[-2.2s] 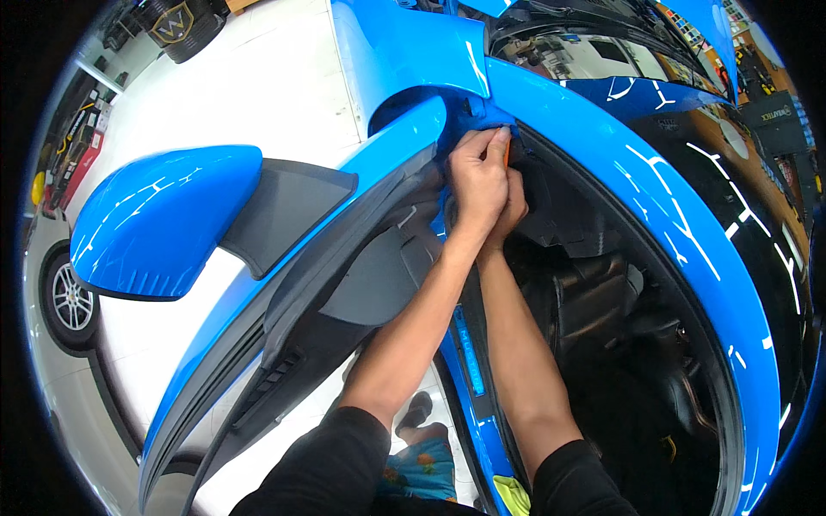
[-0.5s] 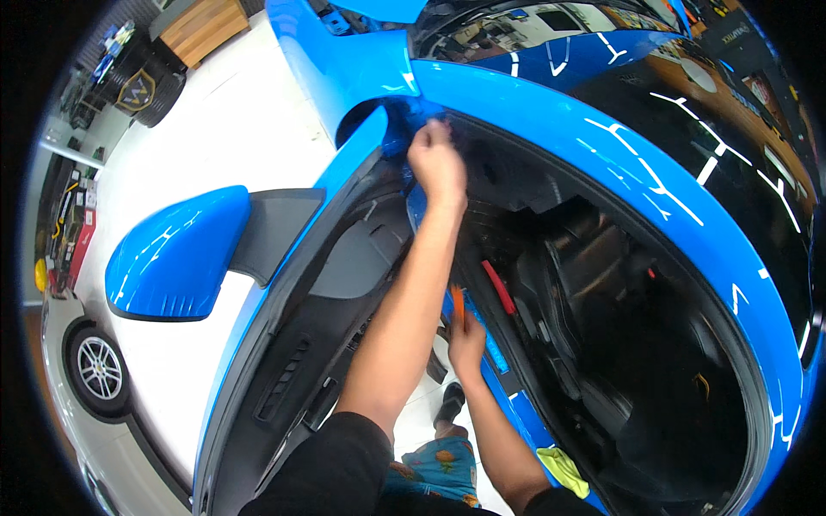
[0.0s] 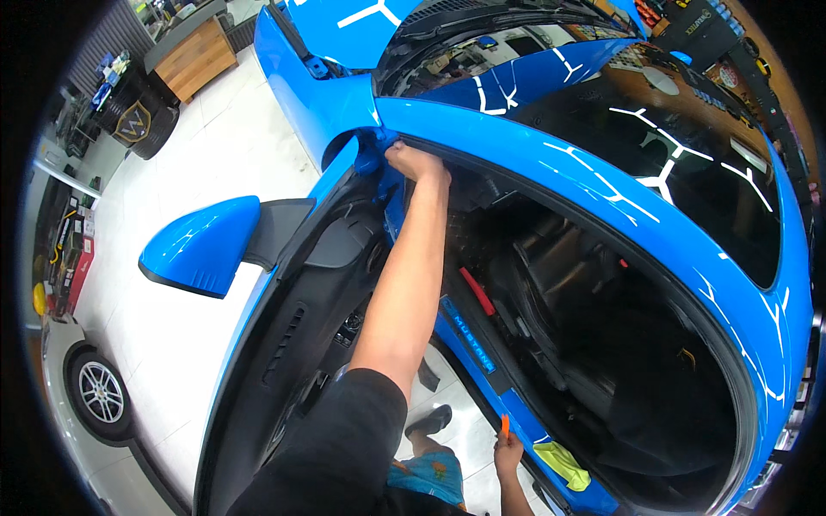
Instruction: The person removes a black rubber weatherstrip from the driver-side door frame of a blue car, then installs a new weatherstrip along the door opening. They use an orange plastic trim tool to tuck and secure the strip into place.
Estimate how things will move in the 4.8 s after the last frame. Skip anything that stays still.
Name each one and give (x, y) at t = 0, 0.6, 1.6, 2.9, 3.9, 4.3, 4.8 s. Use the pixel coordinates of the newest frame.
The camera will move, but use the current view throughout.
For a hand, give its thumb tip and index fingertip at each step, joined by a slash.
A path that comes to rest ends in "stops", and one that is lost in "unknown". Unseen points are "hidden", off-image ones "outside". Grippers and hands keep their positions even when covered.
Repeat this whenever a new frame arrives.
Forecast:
orange plastic trim tool: (505, 428) (527, 439) (524, 432) (525, 422) (479, 425) (447, 395) (442, 370)
left hand: (400, 126)/(411, 122) (402, 137)/(413, 144) (407, 141)/(412, 142) (403, 133)/(417, 135) (388, 345)/(388, 351) (431, 392)/(428, 394) (430, 378)/(430, 373)
right hand: (500, 431)/(496, 437) (522, 444)/(518, 451) (519, 436)/(516, 445) (522, 426)/(518, 435) (469, 425)/(470, 430) (435, 394)/(435, 393) (442, 378)/(445, 379)

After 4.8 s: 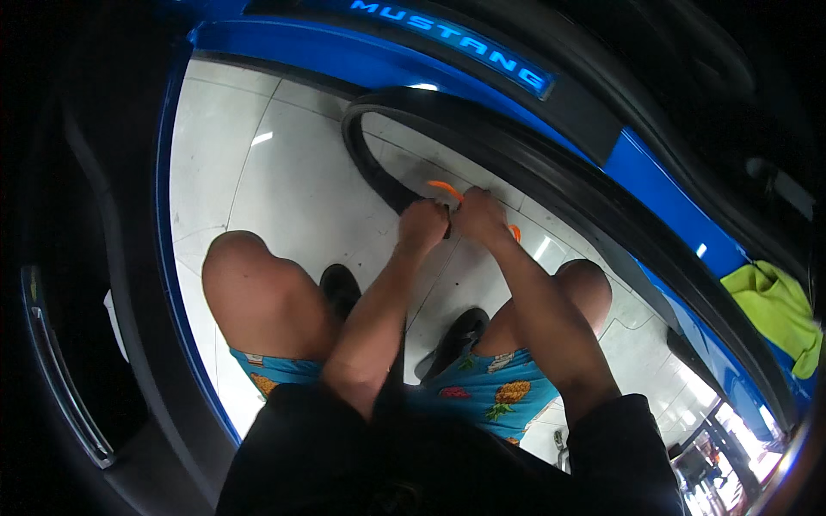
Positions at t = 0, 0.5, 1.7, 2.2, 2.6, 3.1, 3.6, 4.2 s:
orange plastic trim tool: (454, 195) (585, 301) (561, 423) (514, 409) (492, 454) (492, 457) (495, 427) (501, 406)
black rubber weatherstrip: (391, 191) (404, 186) (524, 392) (548, 385) (516, 365) (538, 403) (544, 429) (549, 417)
small black retaining clip: hidden hidden (512, 398) (476, 409) (439, 419) (465, 418) hidden hidden
left hand: (444, 222)/(442, 214) (433, 211)/(424, 205) (534, 319)/(550, 311) (548, 360)/(567, 323) (477, 335)/(546, 341) (514, 374)/(529, 346) (524, 414)/(517, 380) (528, 397)/(523, 357)
right hand: (463, 210)/(470, 210) (553, 291)/(548, 291) (515, 407)/(516, 397) (465, 394)/(471, 389) (446, 428)/(453, 420) (471, 425)/(481, 422) (478, 422)/(484, 420) (475, 408)/(493, 398)

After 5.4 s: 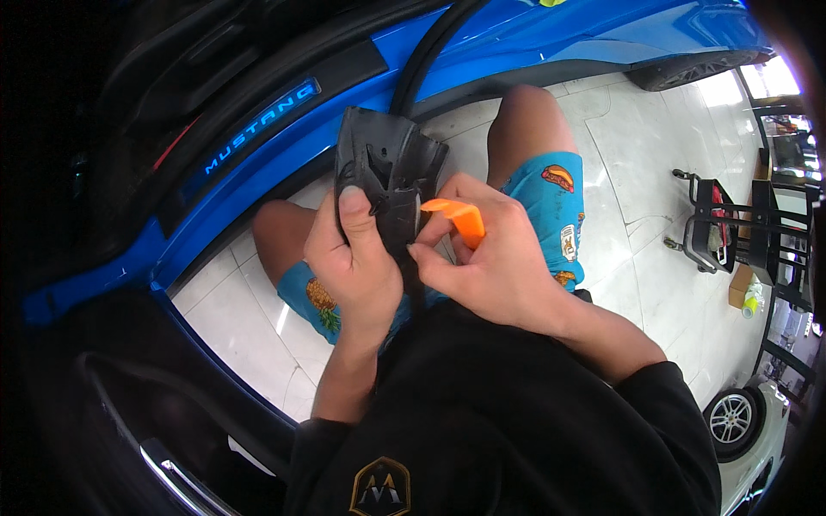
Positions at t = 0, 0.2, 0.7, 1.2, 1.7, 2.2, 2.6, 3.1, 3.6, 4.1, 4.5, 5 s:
orange plastic trim tool: (462, 221) (461, 246) (407, 270) (425, 259) (439, 281) (443, 286) (451, 299) (438, 249) (452, 245) (454, 248) (462, 240) (466, 194)
black rubber weatherstrip: (391, 181) (381, 184) (391, 175) (378, 181) (393, 175) (405, 177) (406, 183) (390, 166) (398, 181) (398, 177) (415, 174) (416, 196)
left hand: (350, 189)/(377, 184) (329, 175)/(372, 171) (345, 181)/(385, 179) (324, 180)/(376, 175) (336, 169)/(387, 173) (350, 169)/(396, 180) (350, 166)/(396, 177) (369, 196)/(389, 174) (392, 216)/(399, 208) (409, 213)/(403, 200) (416, 211)/(417, 196) (397, 191)/(414, 197)
right hand: (423, 252)/(438, 240) (424, 269)/(434, 254) (411, 255)/(427, 245) (417, 259)/(418, 242) (413, 251)/(418, 231) (433, 252)/(431, 234) (423, 264)/(427, 242) (411, 223)/(417, 204) (421, 219)/(419, 201) (435, 213)/(432, 201) (442, 209)/(441, 199) (440, 196)/(438, 183)

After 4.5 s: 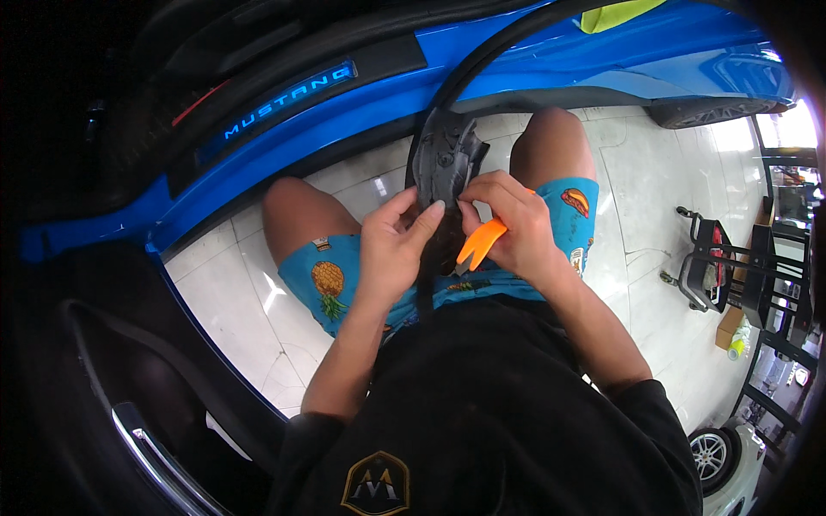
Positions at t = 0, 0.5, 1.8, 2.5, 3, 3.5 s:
orange plastic trim tool: (483, 241) (491, 198) (490, 246) (501, 254) (470, 254) (482, 234)
black rubber weatherstrip: (445, 170) (441, 193) (453, 169) (455, 169) (456, 162) (431, 167)
left hand: (441, 207)/(442, 193) (423, 184)/(437, 194) (423, 189)/(442, 182) (442, 195)/(445, 198) (434, 190)/(443, 201) (406, 177)/(424, 183)

